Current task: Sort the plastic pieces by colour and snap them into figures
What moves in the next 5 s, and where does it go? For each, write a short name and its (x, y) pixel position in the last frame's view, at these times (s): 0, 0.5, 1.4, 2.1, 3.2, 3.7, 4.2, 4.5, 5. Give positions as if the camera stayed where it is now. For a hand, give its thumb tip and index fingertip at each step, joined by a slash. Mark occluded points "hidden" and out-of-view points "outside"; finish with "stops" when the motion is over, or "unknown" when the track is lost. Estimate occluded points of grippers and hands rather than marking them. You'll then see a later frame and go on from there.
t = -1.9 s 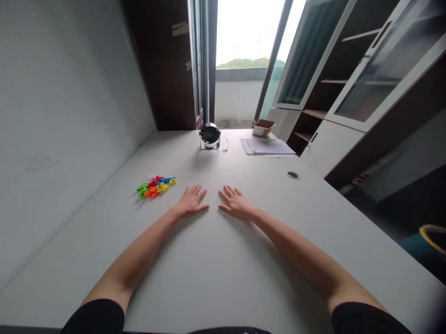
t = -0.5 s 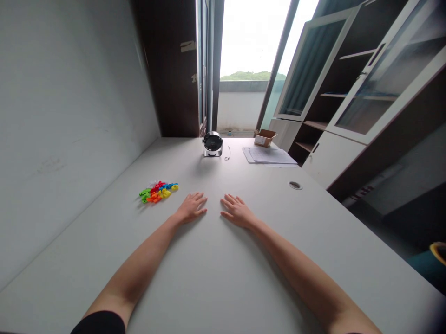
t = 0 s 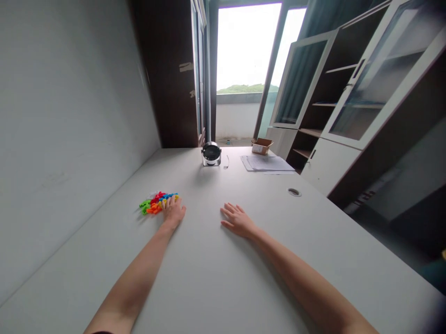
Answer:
yellow plastic piece: (176, 199) (192, 204) (213, 211) (211, 213) (215, 210) stops
left hand: (184, 207)/(182, 201) (190, 207)/(191, 200) (210, 211)/(212, 215) (209, 209)/(211, 209) (211, 210)/(213, 209) (212, 211)/(214, 214) (214, 212)/(214, 208) (214, 214)/(214, 209) (213, 212)/(215, 214)
right hand: (223, 224)/(221, 211) (224, 222)/(222, 211) (217, 216)/(213, 210) (216, 216)/(214, 212) (218, 213)/(216, 209) (217, 213)/(215, 205) (217, 213)/(216, 210) stops

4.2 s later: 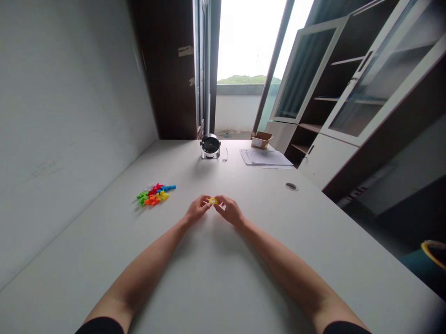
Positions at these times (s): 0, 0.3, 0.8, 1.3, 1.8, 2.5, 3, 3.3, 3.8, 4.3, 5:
left hand: (212, 204)/(212, 199) (212, 205)/(212, 200) (211, 204)/(213, 206) (207, 201)/(207, 210) (209, 201)/(212, 209) (213, 207)/(214, 201) (211, 204)/(212, 203) (211, 204)/(213, 205) (213, 207)/(213, 200) (212, 203)/(211, 204) (208, 200)/(209, 210)
right hand: (215, 205)/(214, 201) (216, 205)/(215, 203) (217, 202)/(215, 204) (214, 207)/(213, 201) (213, 208)/(216, 208) (215, 204)/(221, 210) (215, 206)/(214, 201) (215, 205)/(215, 204) (217, 204)/(217, 207) (215, 206)/(215, 203) (216, 205)/(213, 201)

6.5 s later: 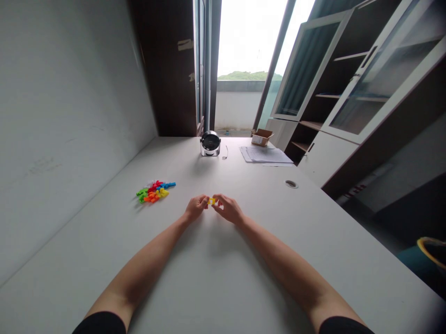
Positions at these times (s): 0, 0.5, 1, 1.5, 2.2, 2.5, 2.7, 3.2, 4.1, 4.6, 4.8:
yellow plastic piece: (213, 200) (213, 199) (213, 200) (213, 199) (214, 201) (213, 202) (213, 202) (215, 199) (212, 198) (216, 196) (234, 187)
left hand: (209, 197)/(208, 206) (208, 199)/(211, 197) (211, 203)/(212, 204) (210, 199)/(209, 205) (211, 205)/(211, 210) (213, 205)/(214, 199) (214, 207)/(213, 199) (212, 201)/(212, 199) (210, 199)/(208, 196) (207, 197)/(206, 194) (195, 193)/(196, 190)
right hand: (213, 206)/(213, 200) (215, 203)/(214, 198) (217, 201)/(218, 206) (214, 204)/(213, 197) (216, 201)/(217, 202) (216, 199)/(218, 205) (217, 198)/(219, 205) (220, 196)/(215, 195) (214, 203)/(213, 195) (220, 199)/(218, 194) (237, 190)/(237, 186)

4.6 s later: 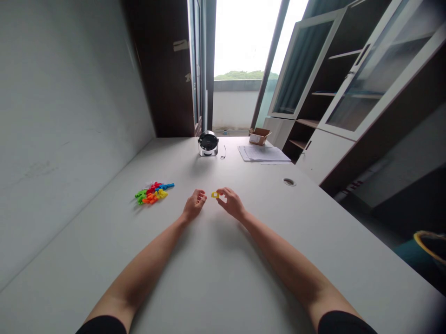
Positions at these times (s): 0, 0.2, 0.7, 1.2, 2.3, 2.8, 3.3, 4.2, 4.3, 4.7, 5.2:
yellow plastic piece: (215, 196) (233, 187) (238, 189) (239, 186) stops
yellow plastic piece: hidden hidden hidden hidden hidden (208, 201) (206, 205) (208, 225) stops
left hand: (206, 197)/(205, 194) (194, 194)/(195, 191) (176, 190)/(176, 188) (184, 192)/(186, 190) (208, 200)/(208, 198) (207, 197)/(209, 199) (207, 197)/(210, 200) (210, 201)/(212, 200) (211, 201)/(211, 201) (209, 199)/(209, 203) (209, 198)/(211, 197)
right hand: (219, 198)/(217, 194) (236, 189)/(235, 186) (241, 189)/(239, 188) (238, 190)/(238, 188) (215, 202)/(210, 196) (214, 203)/(209, 199) (214, 206)/(208, 203) (214, 202)/(215, 204) (214, 203)/(215, 204) (213, 203)/(212, 193) (214, 202)/(212, 197)

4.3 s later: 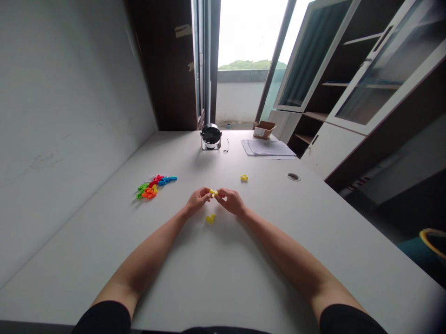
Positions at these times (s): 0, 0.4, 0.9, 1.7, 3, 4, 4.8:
right hand: (217, 196)/(217, 198) (216, 197)/(215, 187) (216, 196)/(215, 191) (218, 196)/(216, 188) (217, 196)/(215, 187) (215, 197)/(217, 195) (217, 197)/(214, 192)

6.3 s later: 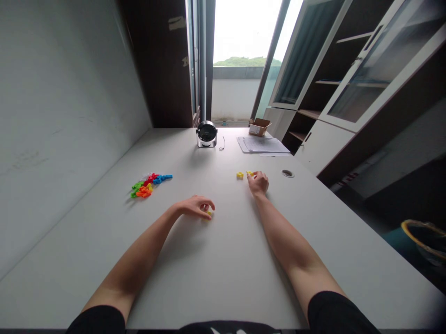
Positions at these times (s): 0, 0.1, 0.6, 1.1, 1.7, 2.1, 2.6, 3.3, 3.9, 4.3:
yellow plastic piece: (249, 173) (249, 174) (239, 173) (234, 170) stops
yellow plastic piece: (210, 214) (210, 214) (211, 202) (211, 202) (211, 202) (211, 201) (210, 201) (210, 198) stops
left hand: (210, 219)/(214, 212) (210, 220)/(214, 213) (214, 206)/(215, 203) (215, 206)/(215, 202) (214, 205)/(215, 202) (214, 204)/(215, 202) (214, 204)/(215, 202) (210, 203)/(214, 196) (209, 197)/(210, 195) (211, 200)/(210, 198)
right hand: (250, 175)/(254, 175) (250, 175)/(253, 176) (239, 175)/(243, 176) (233, 171)/(237, 172) (231, 170)/(235, 171) (231, 171)/(235, 170) (231, 174)/(235, 169) (235, 174)/(233, 173) (219, 191)/(214, 190) (217, 195)/(211, 192)

